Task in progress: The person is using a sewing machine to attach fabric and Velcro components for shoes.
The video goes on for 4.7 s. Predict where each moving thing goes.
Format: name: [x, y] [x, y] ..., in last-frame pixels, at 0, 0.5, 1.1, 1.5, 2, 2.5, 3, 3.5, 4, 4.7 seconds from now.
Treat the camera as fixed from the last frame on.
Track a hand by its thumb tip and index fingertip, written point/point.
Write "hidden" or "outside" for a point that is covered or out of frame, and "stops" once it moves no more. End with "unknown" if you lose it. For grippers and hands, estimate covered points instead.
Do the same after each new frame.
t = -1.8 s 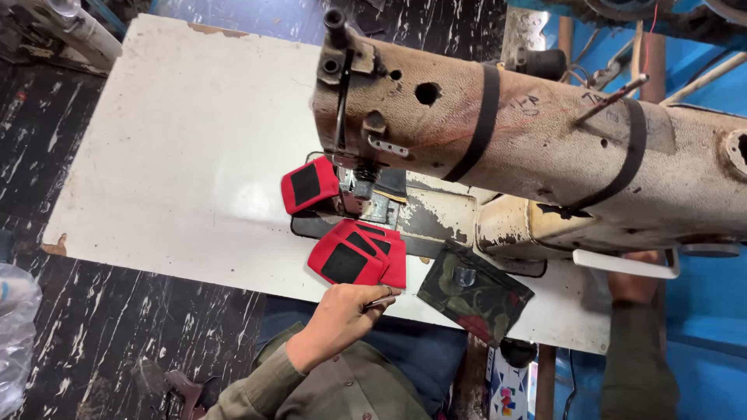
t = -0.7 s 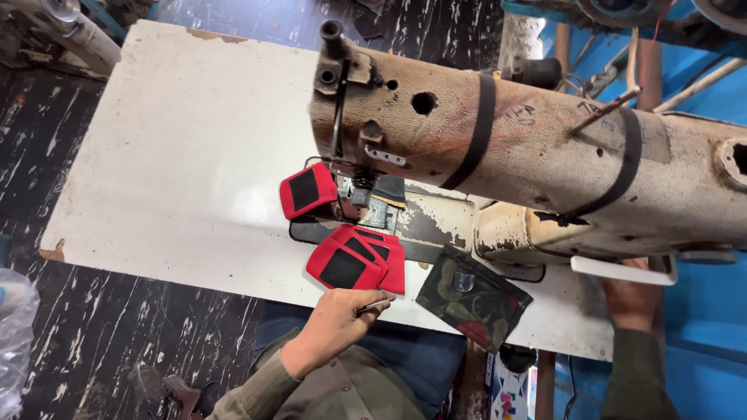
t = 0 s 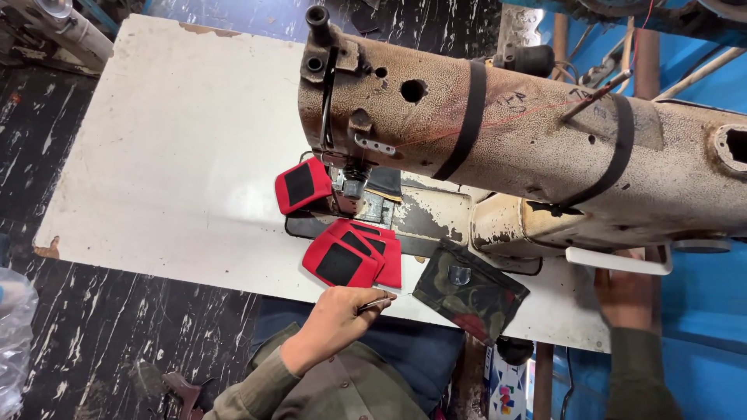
purple-handled thread snips: [375, 303] [377, 310] [378, 334] [379, 351] [420, 333] [440, 297] [436, 294] [429, 276] [474, 258] [481, 260]
left hand: [382, 306]/[391, 298] [368, 311]/[391, 290] [306, 306]/[326, 286] [417, 368]/[435, 354] [477, 355]/[493, 349] [485, 313]/[492, 285] [473, 287]/[473, 266] [461, 267]/[462, 246] [390, 249]/[393, 234] [309, 249]/[308, 238]
right hand: [602, 264]/[608, 268] [578, 256]/[578, 244] [553, 296]/[566, 309] [442, 348]/[424, 332] outside [566, 304]/[567, 302] [635, 190]/[637, 183] [587, 269]/[583, 269] [498, 272]/[502, 267] [432, 203]/[414, 198]

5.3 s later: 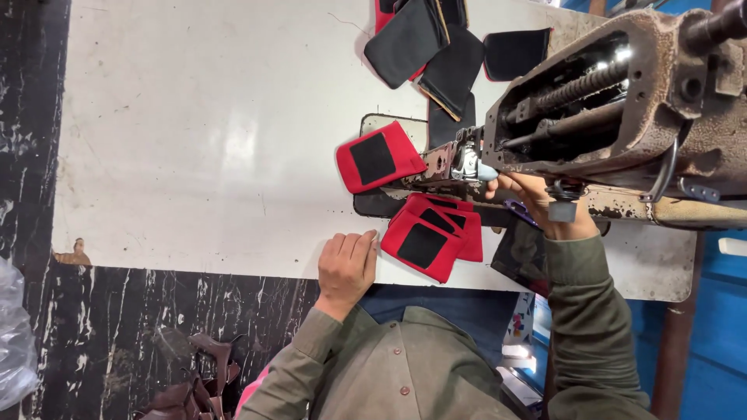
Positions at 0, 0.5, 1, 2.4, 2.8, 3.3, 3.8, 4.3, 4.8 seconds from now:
red fabric piece with black Velcro patch: [377, 157] [377, 157] [377, 157] [397, 193] [383, 239] [402, 216] [411, 217] [444, 285] [469, 202]
purple-handled thread snips: [522, 212] [522, 212] [522, 212] [522, 212] [522, 214] [450, 260] [414, 260] [376, 260] [392, 193]
left hand: [373, 242]/[372, 231] [374, 242]/[374, 232] [374, 242]/[376, 232] [415, 160]/[406, 154] [386, 205]/[380, 202] [435, 250]/[450, 272] [407, 187]/[418, 157] [425, 255]/[427, 228] [455, 172]/[455, 150]
right hand: [536, 181]/[504, 176] [517, 172]/[495, 167] [538, 173]/[500, 170] [499, 229]/[484, 216] [525, 208]/[539, 197] [459, 262]/[466, 261] [517, 261]/[515, 253] [451, 226]/[444, 215] [485, 188]/[495, 190]

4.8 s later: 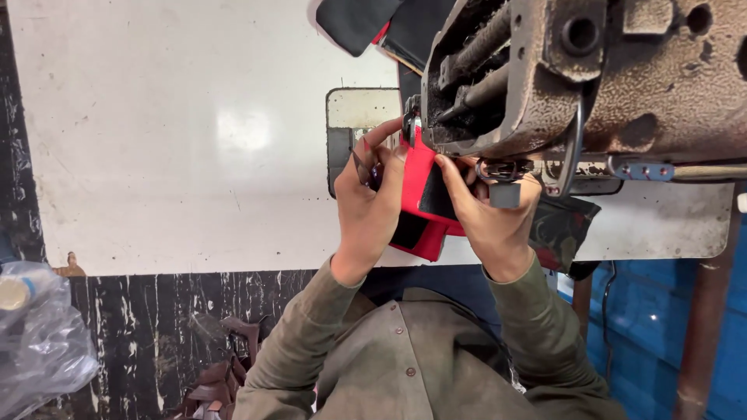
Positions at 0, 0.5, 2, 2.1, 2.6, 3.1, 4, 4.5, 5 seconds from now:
red fabric piece with black Velcro patch: [430, 181] [425, 180] [421, 176] [420, 171] [417, 166] [418, 161] [423, 161] stops
purple-handled thread snips: [368, 170] [362, 179] [362, 181] [355, 175] [354, 186] [365, 156] [378, 160] [387, 149] [331, 165]
left hand: [403, 151]/[403, 124] [397, 153]/[391, 127] [392, 167]/[385, 129] [392, 160]/[385, 126] [389, 174]/[382, 141] [367, 164]/[364, 129] [372, 178]/[371, 139] [378, 172]/[381, 131] [337, 160]/[325, 128]
right hand: [443, 164]/[456, 165] [441, 172]/[445, 165] [440, 158]/[441, 151] [431, 153]/[441, 141] [437, 156]/[439, 133] [512, 137]/[453, 132] [536, 140]/[449, 134] [535, 138]/[453, 128] [543, 129]/[456, 120]

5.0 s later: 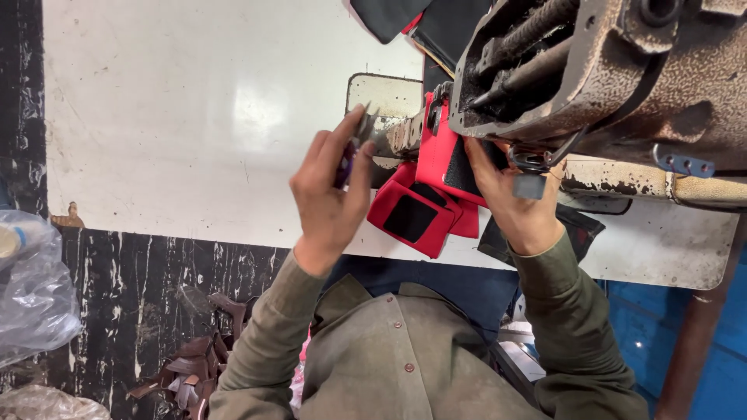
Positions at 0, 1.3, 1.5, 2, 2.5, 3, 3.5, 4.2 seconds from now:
red fabric piece with black Velcro patch: [448, 157] [458, 170] [459, 167] [460, 164] [442, 149] [432, 64] [424, 68] [401, 76]
purple-handled thread snips: [353, 149] [390, 172] [390, 174] [385, 169] [387, 130] [386, 112] [398, 80] [379, 134]
left hand: [366, 140]/[359, 106] [416, 168]/[410, 129] [417, 168]/[409, 128] [413, 169]/[410, 138] [413, 134]/[417, 112] [412, 112]/[417, 96] [419, 99]/[413, 59] [413, 120]/[414, 111]
right hand: [571, 139]/[485, 119] [480, 184]/[493, 172] [481, 185]/[494, 174] [475, 192]/[483, 182] [478, 173]/[486, 155] [477, 159]/[479, 141] [482, 163]/[485, 145] [454, 171]/[442, 134]

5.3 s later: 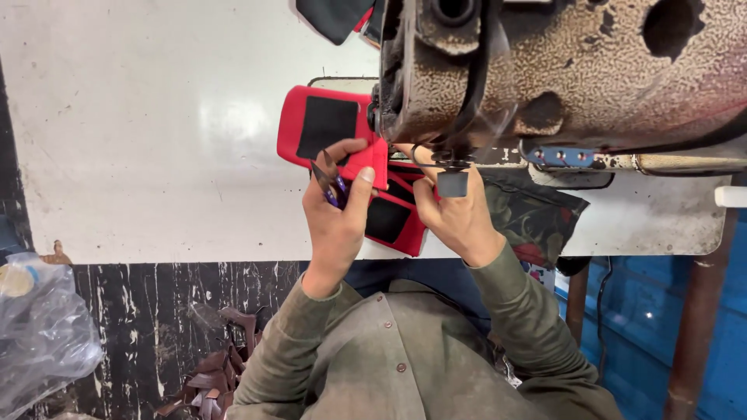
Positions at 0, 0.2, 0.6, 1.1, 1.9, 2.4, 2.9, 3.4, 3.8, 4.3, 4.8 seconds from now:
red fabric piece with black Velcro patch: [330, 128] [334, 123] [335, 115] [332, 99] [333, 84] [370, 96] [417, 190] [428, 184] [429, 175] [426, 154] [387, 60]
purple-handled thread snips: [330, 183] [330, 176] [329, 165] [332, 149] [339, 124] [335, 90] [340, 183] [345, 203] [343, 200] [340, 166] [345, 127]
left hand: [370, 171]/[362, 147] [368, 166]/[364, 140] [367, 156]/[363, 131] [371, 136]/[367, 115] [366, 112]/[368, 94] [354, 77]/[362, 49] [371, 166]/[375, 143] [369, 196]/[372, 164] [370, 188]/[372, 159] [372, 155]/[373, 131] [371, 119]/[375, 96]
right hand: [425, 177]/[406, 146] [422, 174]/[409, 146] [415, 173]/[409, 142] [424, 180]/[400, 138] [423, 181]/[402, 137] [423, 185]/[402, 139] [441, 192]/[456, 165] [445, 213]/[468, 176] [445, 209]/[460, 180] [450, 181]/[467, 162] [449, 169]/[456, 144]

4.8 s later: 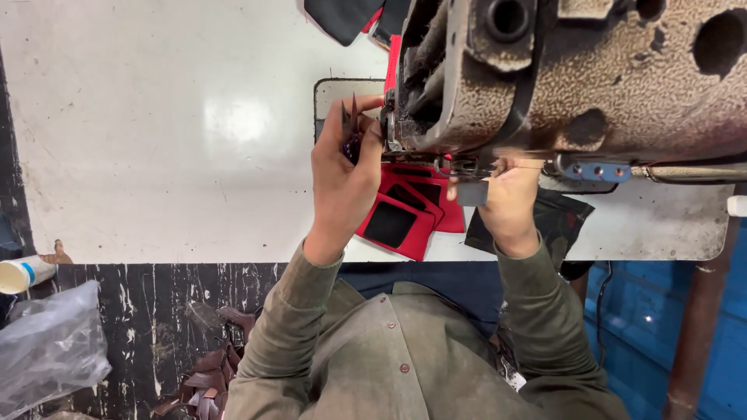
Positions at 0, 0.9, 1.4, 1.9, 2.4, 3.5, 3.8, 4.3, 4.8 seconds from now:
red fabric piece with black Velcro patch: [393, 64] [370, 61] [355, 79] [354, 76] [362, 67] [342, 144] [343, 140] [343, 129] [342, 110]
purple-handled thread snips: [351, 131] [342, 124] [339, 151] [338, 140] [334, 129] [343, 205] [326, 190] [335, 182] [336, 160]
left hand: [377, 123]/[382, 100] [377, 118]/[376, 102] [375, 130]/[369, 120] [372, 123]/[367, 112] [373, 115]/[374, 102] [379, 191]/[368, 165] [363, 178]/[356, 153] [375, 164]/[364, 141] [376, 143]/[363, 121]
right hand: [454, 172]/[461, 148] [442, 157]/[444, 136] [406, 175]/[409, 135] [406, 174]/[407, 135] [408, 172]/[407, 135] [438, 174]/[411, 135] [437, 175]/[412, 136] [440, 175]/[412, 135] [449, 180]/[455, 153]

